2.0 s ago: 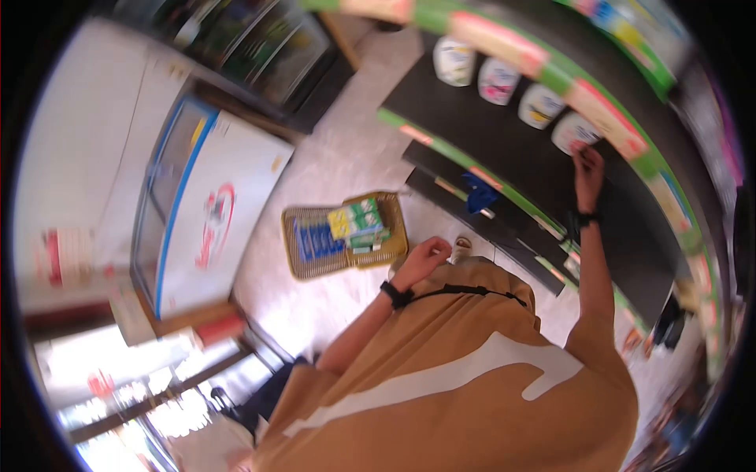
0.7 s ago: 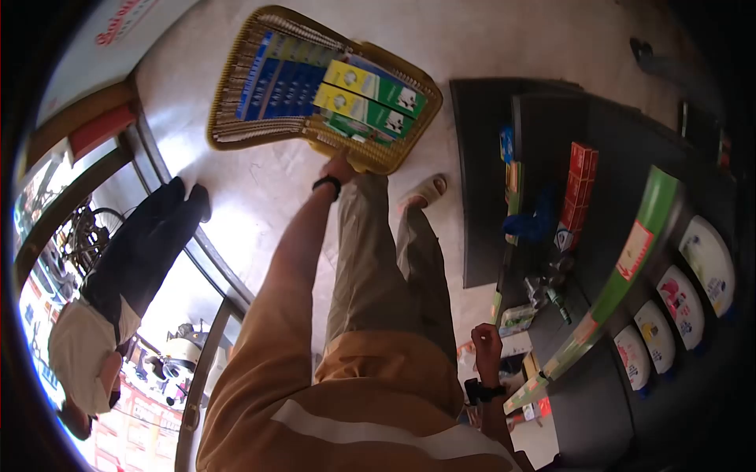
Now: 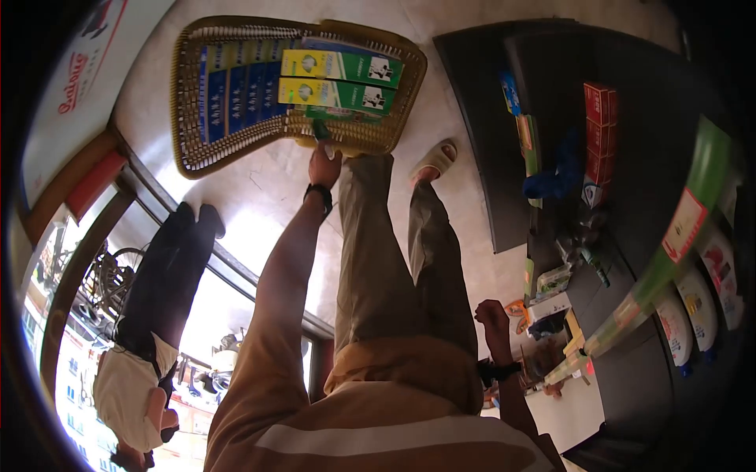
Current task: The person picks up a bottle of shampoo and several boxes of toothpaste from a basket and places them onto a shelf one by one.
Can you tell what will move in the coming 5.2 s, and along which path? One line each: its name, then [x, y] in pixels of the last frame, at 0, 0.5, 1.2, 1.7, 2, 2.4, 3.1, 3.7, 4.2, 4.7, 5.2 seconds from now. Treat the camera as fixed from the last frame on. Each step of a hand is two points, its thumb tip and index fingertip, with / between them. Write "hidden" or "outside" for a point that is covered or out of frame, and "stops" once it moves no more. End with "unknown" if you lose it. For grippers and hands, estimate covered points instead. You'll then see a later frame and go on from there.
small green spray bottle: [320, 130] [432, 302] [584, 399] [644, 337] [655, 338] [656, 339] hidden hidden hidden [659, 337] [659, 337]
left hand: [338, 149]/[332, 142] [421, 297]/[422, 287] [567, 394]/[561, 372] outside unknown
right hand: [480, 311]/[480, 308] [478, 339]/[486, 319] [570, 411]/[596, 386] [640, 337]/[648, 331] [653, 337]/[658, 333] [655, 340]/[656, 334] [650, 323]/[652, 319] [648, 322]/[652, 320] [641, 376]/[644, 370] [594, 374]/[596, 377] [548, 334]/[552, 324]

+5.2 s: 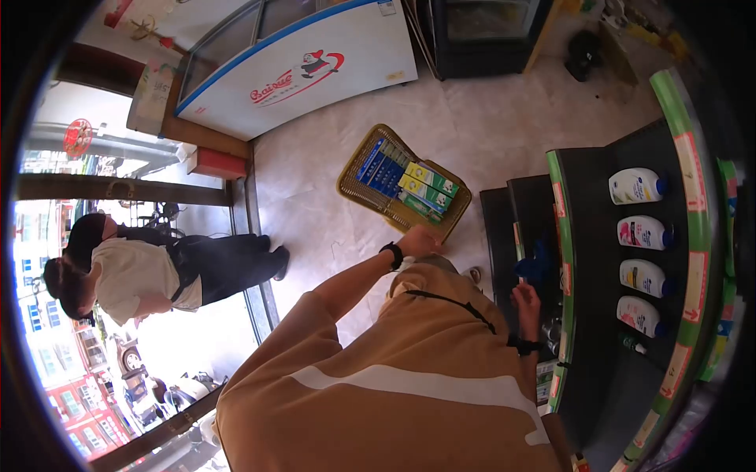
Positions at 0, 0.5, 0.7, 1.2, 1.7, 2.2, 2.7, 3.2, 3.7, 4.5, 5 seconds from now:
green and yellow toothpaste box: [431, 179] [431, 179] [431, 179] [431, 179] [432, 181] [448, 180] [474, 255] [463, 375] [439, 406] [504, 399] [591, 408]
left hand: [441, 249]/[435, 247] [406, 219]/[402, 215] [411, 205]/[408, 190] [411, 186]/[402, 174] [413, 180]/[409, 173] [422, 174]/[421, 168] [445, 228]/[444, 219] outside unknown
right hand: [515, 290]/[517, 287] [477, 328]/[478, 325] [453, 333]/[453, 329] [451, 277]/[449, 279] [447, 197]/[457, 196] [463, 202]/[472, 203] [487, 292]/[490, 286] [449, 402]/[455, 394] [423, 425]/[428, 416] [491, 423]/[495, 415] [578, 430]/[580, 423]

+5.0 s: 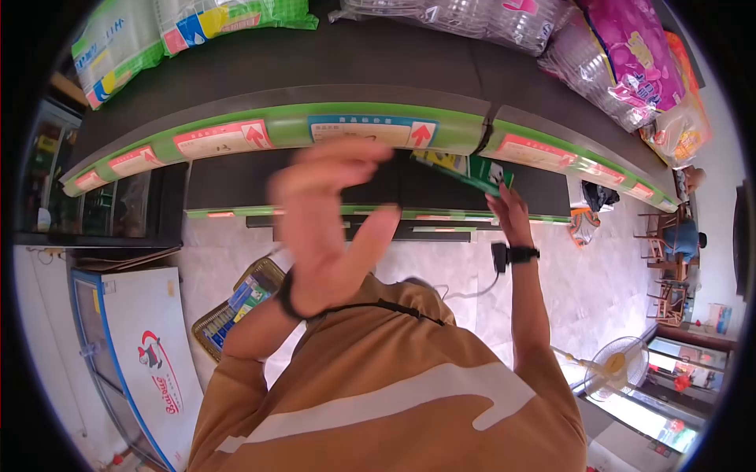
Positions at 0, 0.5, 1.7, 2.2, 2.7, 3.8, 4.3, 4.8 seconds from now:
green and yellow toothpaste box: [464, 170] hidden [449, 127] stops
green and yellow toothpaste box: [252, 306] [252, 306] [252, 306] [252, 306] [252, 306] [250, 308] [242, 307] [280, 339]
left hand: [382, 216]/[343, 167] [427, 168]/[420, 150] [376, 289]/[376, 283] [345, 358]/[346, 356] [339, 402]/[341, 399] [331, 366]/[335, 363] [308, 352]/[311, 350] [282, 365]/[269, 367]
right hand: [502, 183]/[496, 177] [482, 163]/[488, 155] [448, 240]/[446, 236] [396, 278]/[395, 276] [346, 305]/[346, 299] [264, 294]/[251, 288] [253, 298]/[248, 292] [281, 323]/[272, 314]

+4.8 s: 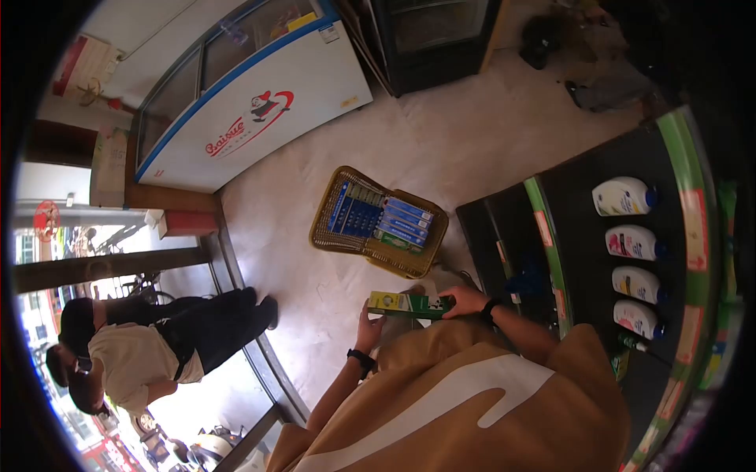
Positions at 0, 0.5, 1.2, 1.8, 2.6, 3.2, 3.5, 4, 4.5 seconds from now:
green and yellow toothpaste box: [411, 306] [423, 326] [446, 346] [529, 370] [594, 367] hidden hidden hidden [595, 365]
left hand: [381, 316]/[366, 299] [390, 330]/[390, 304] [415, 352]/[421, 325] [511, 379]/[527, 360] [594, 377]/[610, 363] [599, 373]/[609, 364] [602, 378]/[609, 369] [601, 371]/[611, 359] [600, 385]/[610, 374]
right hand: [444, 316]/[439, 294] [448, 365]/[456, 341] [469, 392]/[481, 372] [537, 419]/[555, 406] [590, 417]/[600, 413] [596, 414]/[604, 412] [597, 415]/[606, 413] [598, 409]/[606, 408] [598, 420]/[604, 416]

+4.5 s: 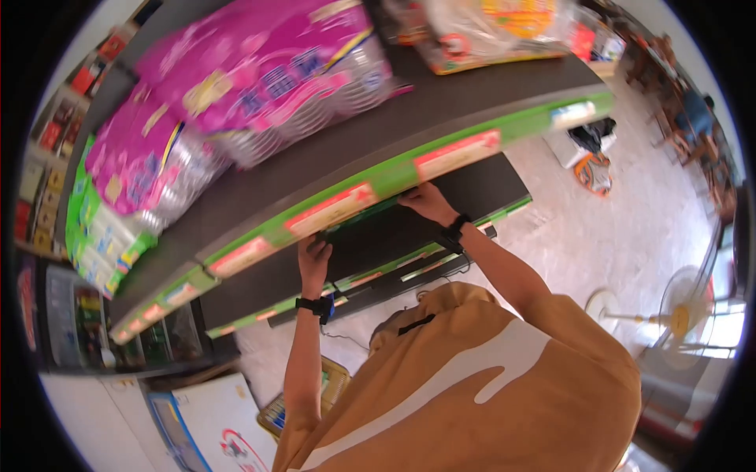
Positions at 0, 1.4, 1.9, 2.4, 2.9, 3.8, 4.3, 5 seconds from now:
green and yellow toothpaste box: [364, 214] [345, 205] stops
stack of blue toothpaste boxes: [299, 384] [299, 384] [299, 384] [299, 384] [300, 384] [285, 391] [282, 400] [325, 403]
left hand: [328, 245]/[316, 234] [355, 439]/[358, 436] [354, 443]/[357, 440] [347, 430]/[353, 427] [355, 428]/[358, 426] [356, 442]/[360, 439] [332, 444]/[332, 442] [322, 421]/[318, 413]
right hand: [400, 202]/[402, 187] [345, 348]/[344, 344] [306, 379]/[301, 373] [301, 377]/[295, 369] [309, 378]/[301, 369] [291, 383]/[284, 375] [281, 384]/[274, 375] [328, 390]/[318, 371]

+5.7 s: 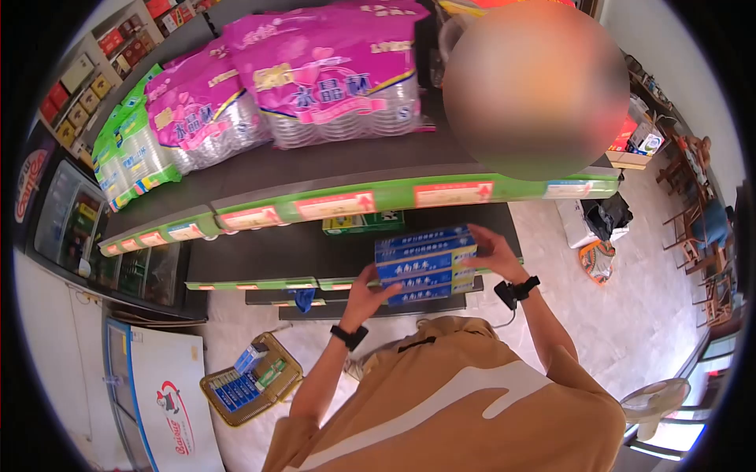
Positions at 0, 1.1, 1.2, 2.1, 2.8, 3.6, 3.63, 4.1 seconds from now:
stack of blue toothpaste boxes: [425, 264] [447, 214] [443, 208] [431, 208] stops
left hand: [398, 286]/[383, 264] [436, 244]/[409, 221] [428, 230]/[407, 209] [409, 198]/[405, 193] [407, 202]/[403, 194] [384, 231]/[384, 223] [381, 240]/[382, 232] [349, 323]/[353, 318]
right hand: [464, 264]/[465, 228] [470, 224]/[479, 194] [468, 217]/[476, 187] [464, 208]/[469, 192] [462, 205]/[468, 192] [467, 219]/[475, 202] [466, 222]/[474, 205] [389, 305]/[388, 299]

